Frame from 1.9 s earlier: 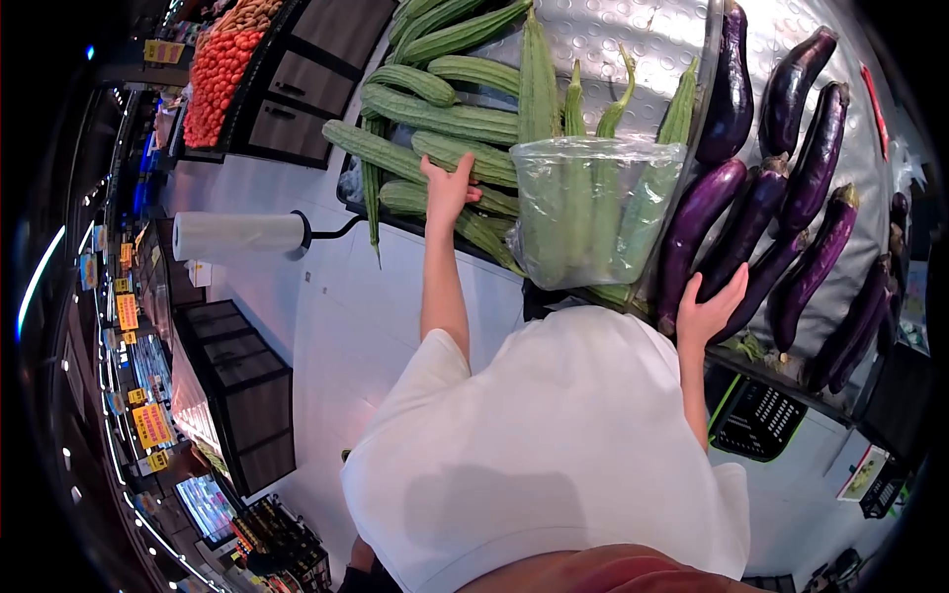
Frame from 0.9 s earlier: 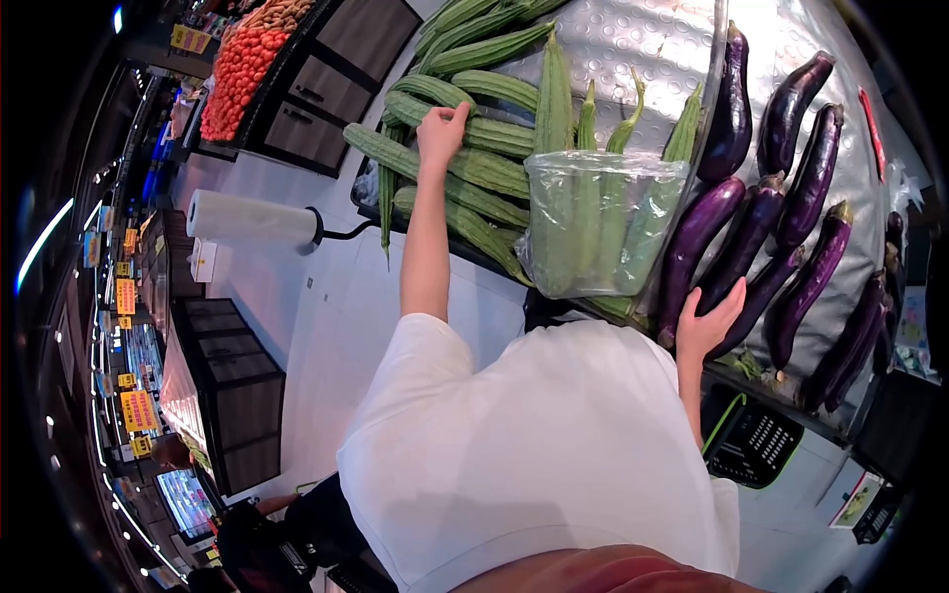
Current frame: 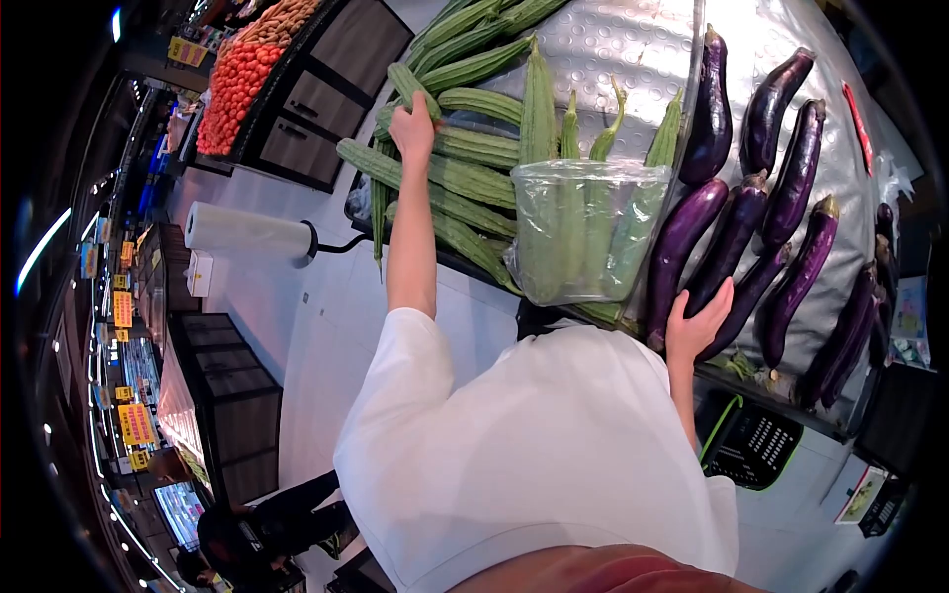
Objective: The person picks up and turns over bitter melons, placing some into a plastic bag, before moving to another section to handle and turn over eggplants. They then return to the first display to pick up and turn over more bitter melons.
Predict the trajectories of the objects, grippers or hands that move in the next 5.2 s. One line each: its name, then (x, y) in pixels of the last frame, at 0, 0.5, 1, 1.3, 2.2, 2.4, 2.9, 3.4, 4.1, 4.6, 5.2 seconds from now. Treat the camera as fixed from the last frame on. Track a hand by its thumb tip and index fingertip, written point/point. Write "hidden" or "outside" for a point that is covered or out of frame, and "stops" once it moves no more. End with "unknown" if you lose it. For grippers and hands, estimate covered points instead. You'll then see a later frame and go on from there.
green ridged gourd: (412, 90) (503, 26) (598, 3) (609, 6) (598, 70) stops
left hand: (419, 92)/(424, 110) (510, 50)/(485, 47) (582, 34)/(564, 6) (575, 37)/(562, 10) (485, 150)/(479, 125) (464, 149)/(454, 123) (398, 172)/(372, 171) (423, 122)/(397, 147) (406, 114)/(407, 142) (408, 121)/(421, 145) (398, 154)/(397, 158)

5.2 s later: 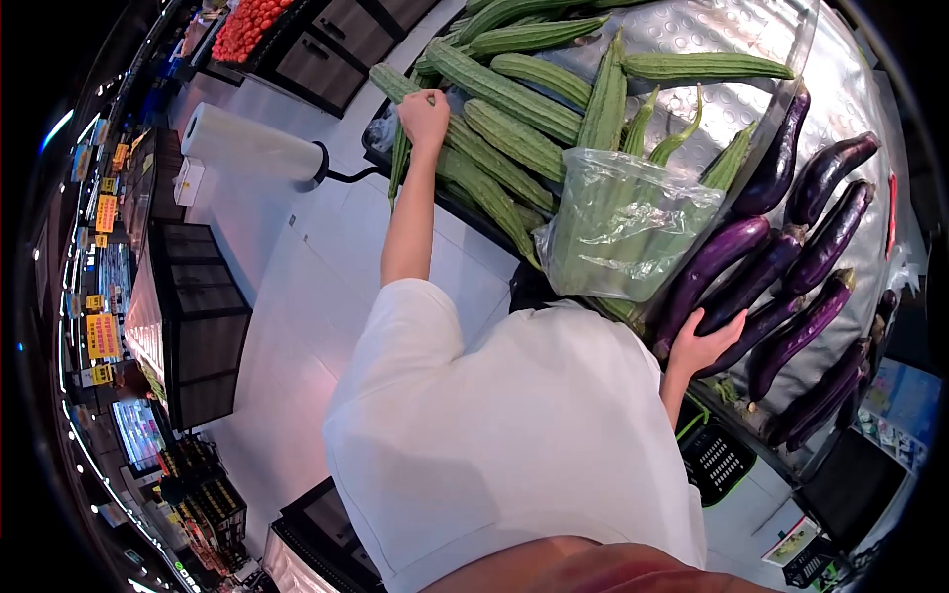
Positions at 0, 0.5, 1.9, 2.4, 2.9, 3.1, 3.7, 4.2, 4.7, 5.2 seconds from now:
left hand: (443, 92)/(439, 96) (445, 115)/(415, 104) (446, 113)/(416, 104) (437, 109)/(417, 102) (589, 269)/(559, 293) (599, 365)/(566, 363) (693, 375)/(720, 376) stops
right hand: (704, 309)/(744, 308) (703, 307)/(745, 309) (762, 349)/(795, 357) (744, 410)/(747, 404) (580, 443)/(568, 450) (535, 459)/(518, 461) (485, 459)/(477, 440) (474, 451)/(479, 443) (517, 442)/(518, 435) (530, 431)/(532, 428)

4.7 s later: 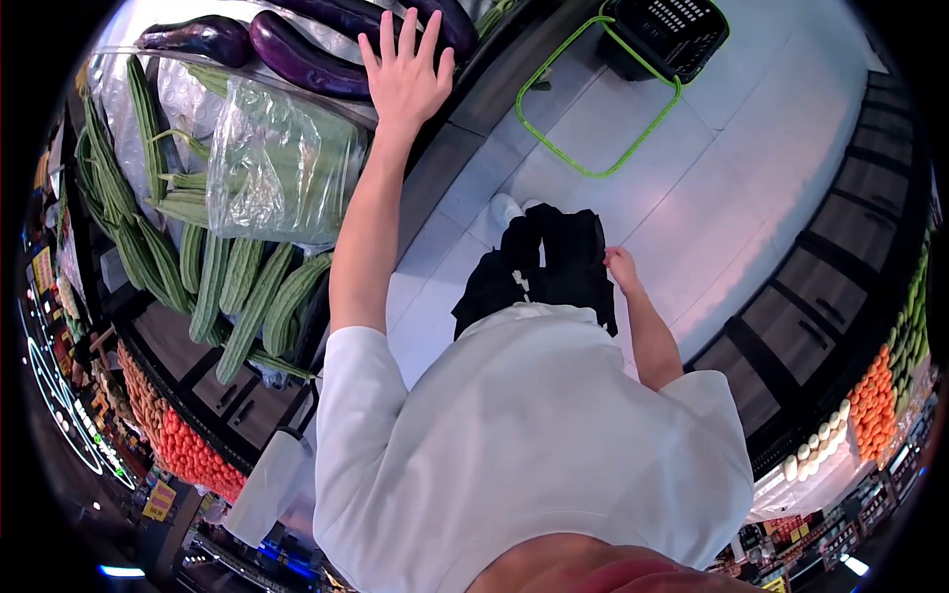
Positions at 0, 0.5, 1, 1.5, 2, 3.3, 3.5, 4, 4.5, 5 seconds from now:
black shopping basket with green handle: (666, 30) (666, 30) (666, 30) (658, 30) (660, 40) (683, 73) (703, 70) (736, 52) (738, 26) (753, 10)
right hand: (609, 254)/(602, 250) (599, 235)/(597, 232) (567, 186)/(580, 156) (569, 192)/(576, 192) (587, 214)/(593, 212) (654, 236)/(659, 231) (694, 213)/(695, 211) (745, 208)/(745, 202) (791, 185)/(790, 182) (823, 156)/(820, 150)

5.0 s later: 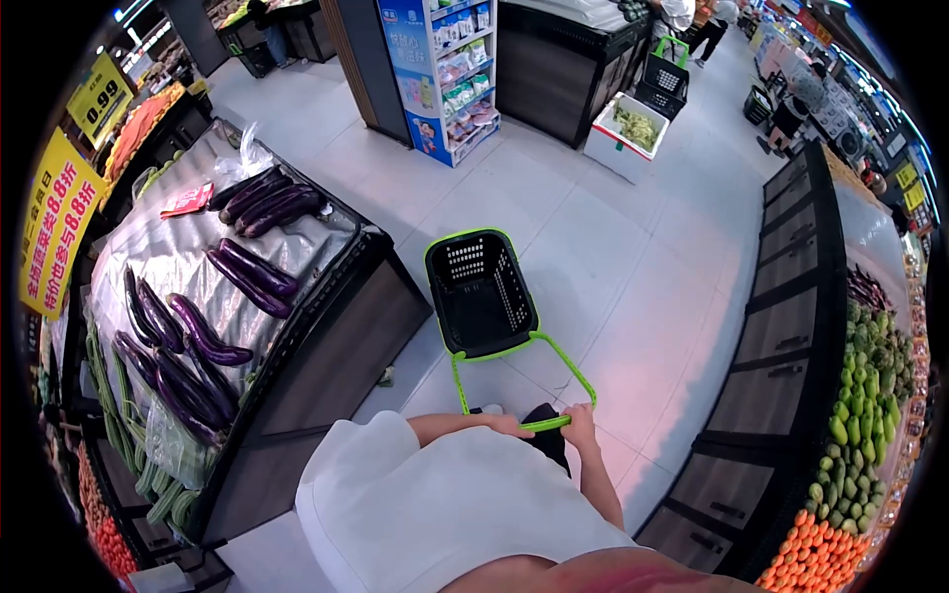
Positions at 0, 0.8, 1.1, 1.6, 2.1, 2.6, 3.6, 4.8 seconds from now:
black shopping basket with green handle: (482, 292) (517, 174) (460, 149) (407, 107) (366, 102) (311, 118) (281, 137) (258, 128)
left hand: (533, 438)/(511, 443) (589, 269)/(575, 289) (568, 232)/(555, 251) (498, 186)/(489, 211) (463, 156)/(459, 174) (383, 152)/(375, 164) (340, 169)/(351, 161) (244, 180)/(234, 186)
right hand: (566, 422)/(561, 418) (595, 244)/(586, 241) (573, 218)/(569, 218) (508, 175)/(508, 174) (475, 140)/(478, 142) (398, 140)/(400, 141) (344, 162)/(346, 164) (249, 186)/(238, 189)

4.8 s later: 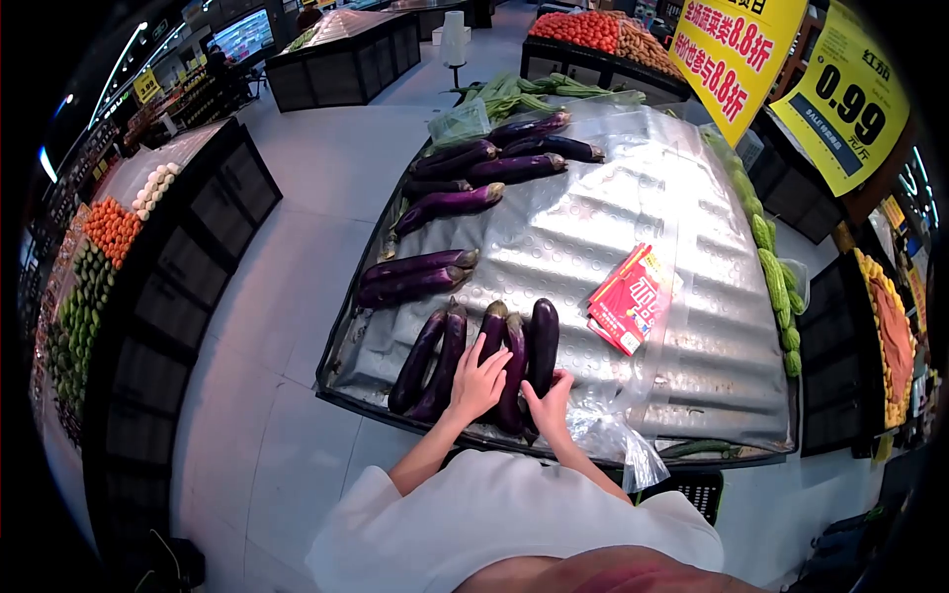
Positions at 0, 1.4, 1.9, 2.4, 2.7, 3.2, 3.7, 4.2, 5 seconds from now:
near-black eggplant with rounded tip: (543, 350) (612, 361) (610, 362) stops
slender curved purple eggplant: (513, 375) (513, 375) (513, 375) (545, 357) (577, 375) (568, 366) (567, 375) (583, 378) (579, 385)
thick dark purple eggplant with green cap: (488, 345) (488, 345) (488, 345) (488, 345) (488, 351) (482, 359) (514, 357) (555, 386) (560, 374)
left hand: (505, 372)/(510, 353) (522, 373)/(517, 343) (530, 368)/(515, 325) (570, 380)/(550, 325) (510, 358)/(505, 329) (494, 370)/(484, 330) (522, 370)/(514, 329) (555, 387)/(549, 357) (468, 361)/(444, 342)
right hand: (526, 382)/(553, 371) (600, 366)/(628, 354) (593, 393)/(604, 373) (528, 409)/(553, 375) (562, 394)/(587, 375) (559, 401)/(589, 369) (559, 408)/(583, 388) (569, 405)/(588, 390) (535, 404)/(533, 387)

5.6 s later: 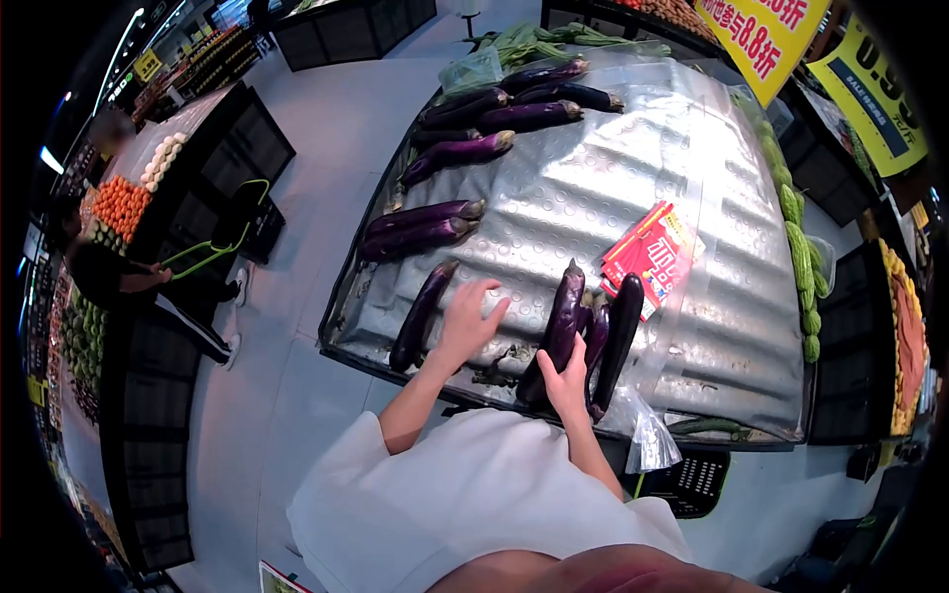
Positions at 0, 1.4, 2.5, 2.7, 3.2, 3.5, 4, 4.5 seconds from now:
purple eggplant with pointed stem: (559, 332) (500, 320) (476, 290) stops
slim dark purple eggplant: (421, 314) (490, 315) stops
wrapped bundle of purple eggplants: (421, 230) (421, 230) (422, 226) (422, 235) (389, 205) (354, 198) (439, 283) (452, 284)
left hand: (506, 304)/(497, 285) (498, 300)/(487, 276) (440, 243)/(444, 201) (435, 256)/(443, 214) (402, 214)/(385, 171) (372, 202)/(335, 155) (392, 259)/(449, 204) (419, 256)/(468, 211)
right hand: (540, 353)/(573, 328) (495, 359)/(531, 328) (510, 345)/(535, 323) (509, 344)/(533, 324) (509, 344)/(528, 325) (515, 345)/(534, 326) (455, 387)/(497, 309) (463, 379)/(500, 311)

